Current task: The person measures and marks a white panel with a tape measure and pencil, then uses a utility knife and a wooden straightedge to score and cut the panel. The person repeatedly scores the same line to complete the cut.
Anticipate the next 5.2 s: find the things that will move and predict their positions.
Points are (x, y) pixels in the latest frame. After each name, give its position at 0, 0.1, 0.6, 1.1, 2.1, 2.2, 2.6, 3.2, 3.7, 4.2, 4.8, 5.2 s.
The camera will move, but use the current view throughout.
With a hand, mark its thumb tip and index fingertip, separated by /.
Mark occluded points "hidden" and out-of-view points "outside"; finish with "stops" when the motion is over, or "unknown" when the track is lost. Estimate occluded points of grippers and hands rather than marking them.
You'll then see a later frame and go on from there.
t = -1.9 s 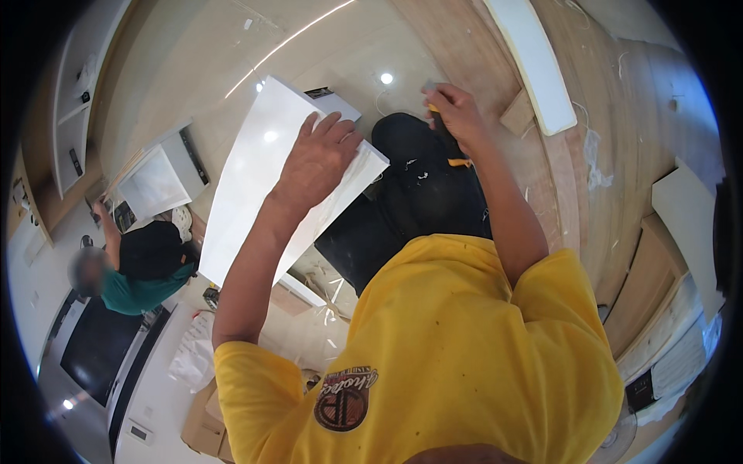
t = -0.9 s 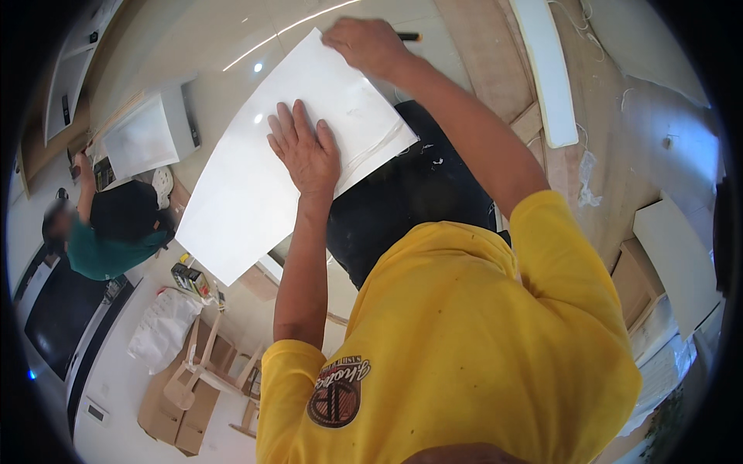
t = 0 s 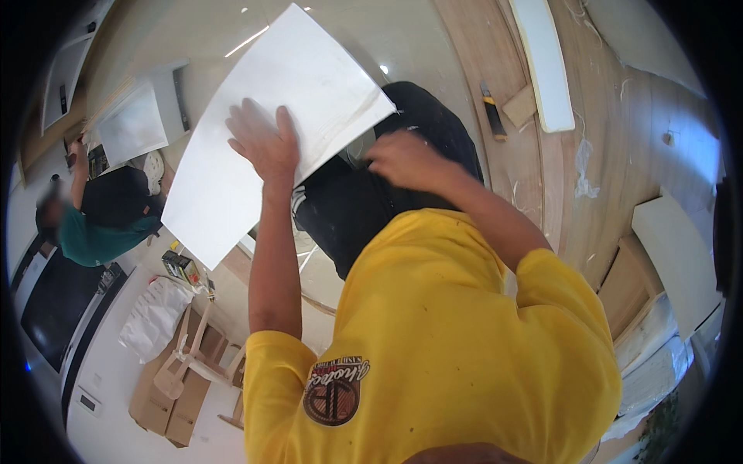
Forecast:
white drawer with glossy front panel: (273, 139) (276, 136) (276, 134) (267, 134) (262, 139) (262, 139) (260, 141) (236, 166) (231, 172) (245, 145) (268, 131) (268, 131)
small dark flat scraper blade: hidden hidden hidden (399, 60) outside (362, 37) outside outside (488, 56) (467, 49) (442, 43) (442, 43)
left hand: (285, 109)/(245, 102) (286, 110)/(245, 102) (301, 110)/(257, 101) (300, 85)/(258, 86) unknown
right hand: (376, 167)/(376, 161) (347, 168)/(344, 162) (350, 156)/(340, 145) (388, 87)/(397, 61) (322, 13)/(321, 2) (354, 50)/(354, 33) (334, 16)/outside outside (473, 73)/(483, 55) (389, 37)/(391, 24) (509, 143)/(511, 140) (456, 223)/(458, 227)

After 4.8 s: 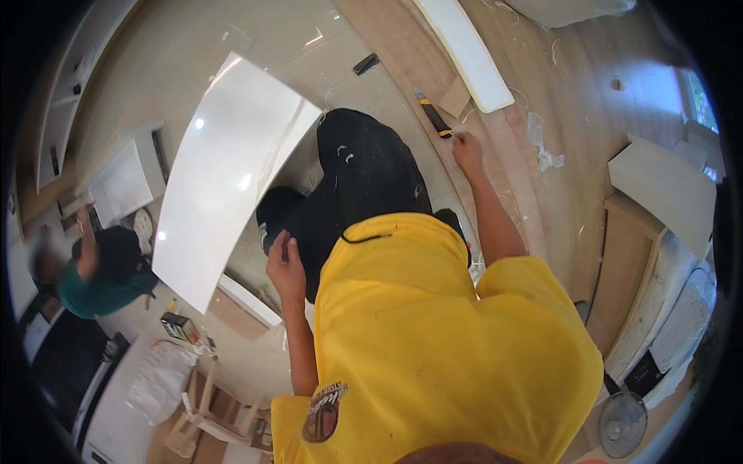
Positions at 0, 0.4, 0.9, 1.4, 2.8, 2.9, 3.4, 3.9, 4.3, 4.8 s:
white drawer with glossy front panel: (226, 174) (226, 174) (217, 164) (222, 165) (233, 178) (229, 168) (214, 179) (223, 209) (232, 201) (228, 188)
left hand: (288, 239)/(282, 231) (241, 196)/(236, 189) (243, 192)/(238, 184) (260, 199)/(254, 186) (172, 169)/(168, 168) (186, 164)/(187, 164) (207, 166)/(197, 169) (204, 150)/(195, 154) (202, 147)/(191, 146) (225, 208)/(206, 203)
right hand: (453, 136)/(455, 133) (433, 233)/(437, 236) (478, 227)/(472, 228) (432, 258)/(448, 248) (346, 108)/(349, 105) (309, 106)/(314, 95) (319, 101)/(316, 94) (343, 93)/(352, 92) (339, 75)/(348, 75) (316, 103)/(321, 97)

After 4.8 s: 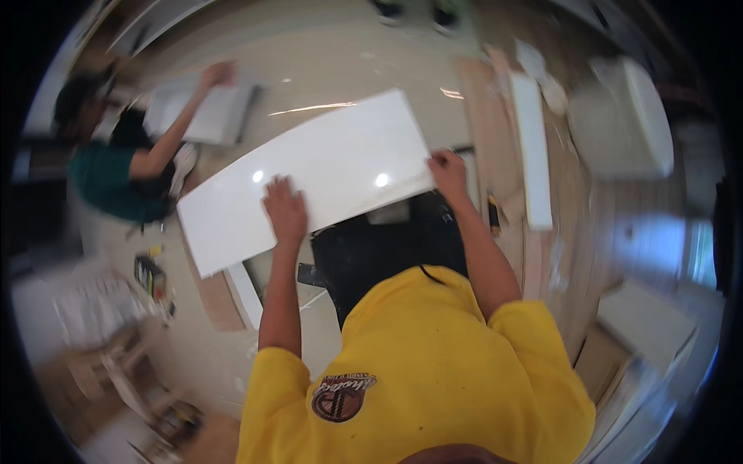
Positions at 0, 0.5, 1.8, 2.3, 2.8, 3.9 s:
white drawer with glossy front panel: (313, 180) (343, 165) (350, 142) (348, 142) (355, 145) (357, 154)
yellow and black utility knife: (493, 215) (484, 203) (417, 146) (428, 140) (411, 158) (407, 132)
left hand: (299, 195)/(284, 179) (403, 172)/(409, 142) (359, 139)/(348, 118) (360, 142)/(346, 121) (360, 135)/(348, 115) (360, 132)/(344, 113)
right hand: (427, 159)/(431, 157) (481, 207)/(488, 201) (408, 143)/(414, 132) (419, 128)/(418, 131) (401, 156)/(404, 139) (391, 127)/(388, 130)

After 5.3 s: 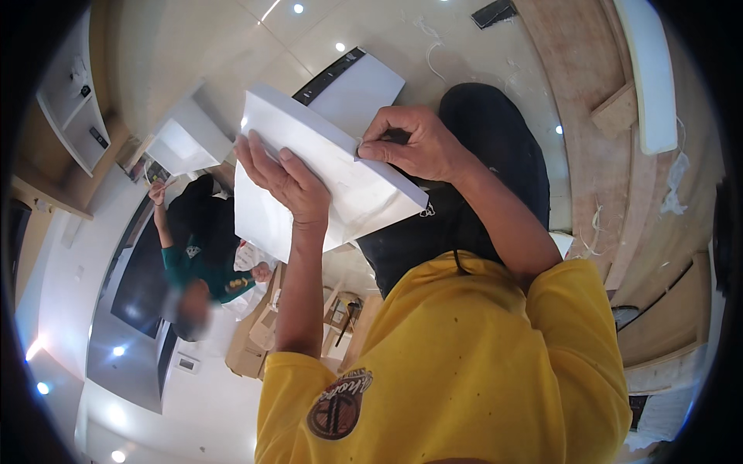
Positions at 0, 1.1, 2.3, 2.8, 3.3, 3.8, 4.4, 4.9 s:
white drawer with glossy front panel: (313, 186) (289, 188) (292, 196) (281, 200) (279, 199) (277, 194) (283, 195) (284, 196)
yellow and black utility knife: (391, 137) hidden hidden (589, 75) stops
metal file with black and yellow handle: hidden (233, 128) (239, 40) (349, 135) (323, 143) (366, 124) (335, 125) (352, 152)
left hand: (284, 150)/(250, 133) (397, 163)/(407, 151) (315, 92)/(297, 81) (306, 102)/(291, 92) (311, 103)/(295, 94) (304, 104)/(290, 94) stops
right hand: (359, 156)/(364, 147) outside (237, 121)/(246, 69) (324, 191)/(341, 142) (301, 184)/(298, 132) (335, 164)/(354, 124) (311, 180)/(322, 133) (324, 193)/(337, 146)

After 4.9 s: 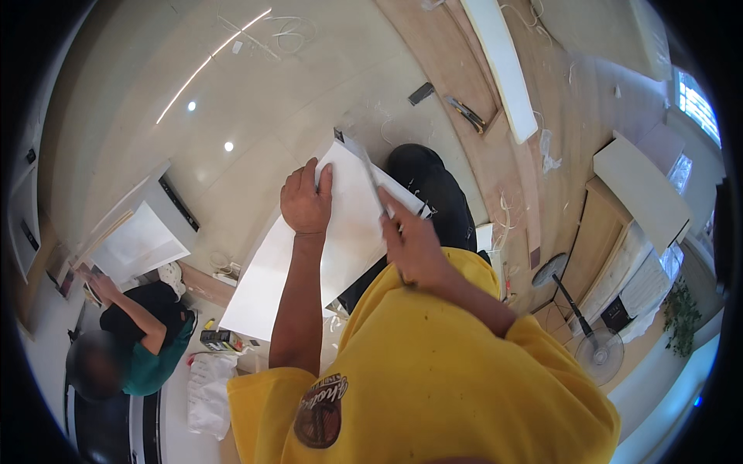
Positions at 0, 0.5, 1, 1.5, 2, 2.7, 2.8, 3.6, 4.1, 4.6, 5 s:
white drawer with glossy front panel: (319, 244) (319, 238) (323, 242) (324, 241) (314, 241) (277, 229) (282, 220) (295, 200) (300, 196) (294, 205) (294, 205)
yellow and black utility knife: (467, 114) (467, 114) (467, 114) (467, 114) (467, 114) hidden hidden hidden hidden (419, 99) (445, 102)
metal file with black and yellow handle: (378, 191) (409, 186) (424, 201) (433, 210) (451, 116) hidden hidden hidden hidden hidden (438, 150)
left hand: (329, 164)/(315, 158) (327, 166)/(311, 161) (327, 164)/(312, 161) (332, 170)/(315, 165) (318, 167)/(299, 159) (280, 289)/(278, 279) (283, 276)/(281, 269) (298, 274)/(294, 259) (299, 279)/(297, 264) (351, 284)/(347, 281) (357, 293)/(346, 291)
right hand: (380, 215)/(379, 185) (409, 203)/(407, 182) (425, 214)/(424, 197) (433, 228)/(435, 206) (457, 105)/(460, 91) (387, 158)/(379, 140) (396, 157)/(389, 140) (411, 124)/(404, 110) (424, 123)/(416, 113) (425, 122)/(434, 108) (445, 117)/(453, 106)

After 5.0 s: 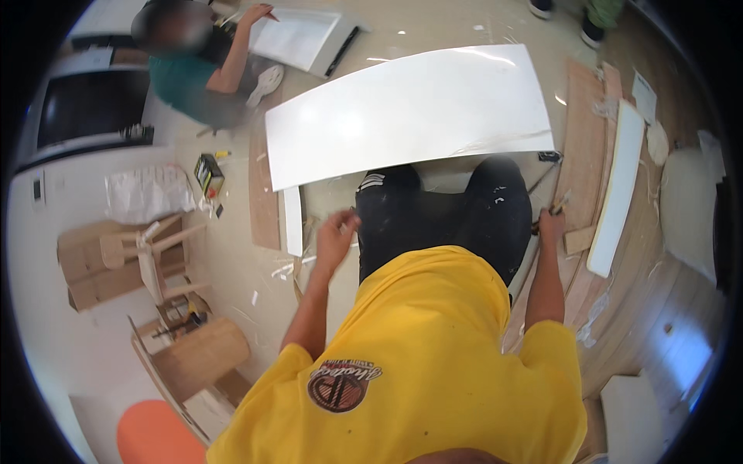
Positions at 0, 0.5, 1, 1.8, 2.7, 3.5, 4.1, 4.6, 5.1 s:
white drawer with glossy front panel: (406, 113) (406, 113) (397, 117) (386, 120) stops
yellow and black utility knife: (549, 216) (558, 216) (511, 153) (445, 110) (450, 115) (436, 113) stops
left hand: (357, 220)/(349, 214) (384, 120)/(350, 75) (424, 134)/(405, 88) (365, 127)/(350, 114) (359, 127)/(348, 115) stops
right hand: (545, 209)/(556, 210) (537, 207)/(542, 204) (479, 156)/(488, 151) (429, 125)/(428, 108) (431, 125)/(432, 100) (424, 129)/(422, 116) stops

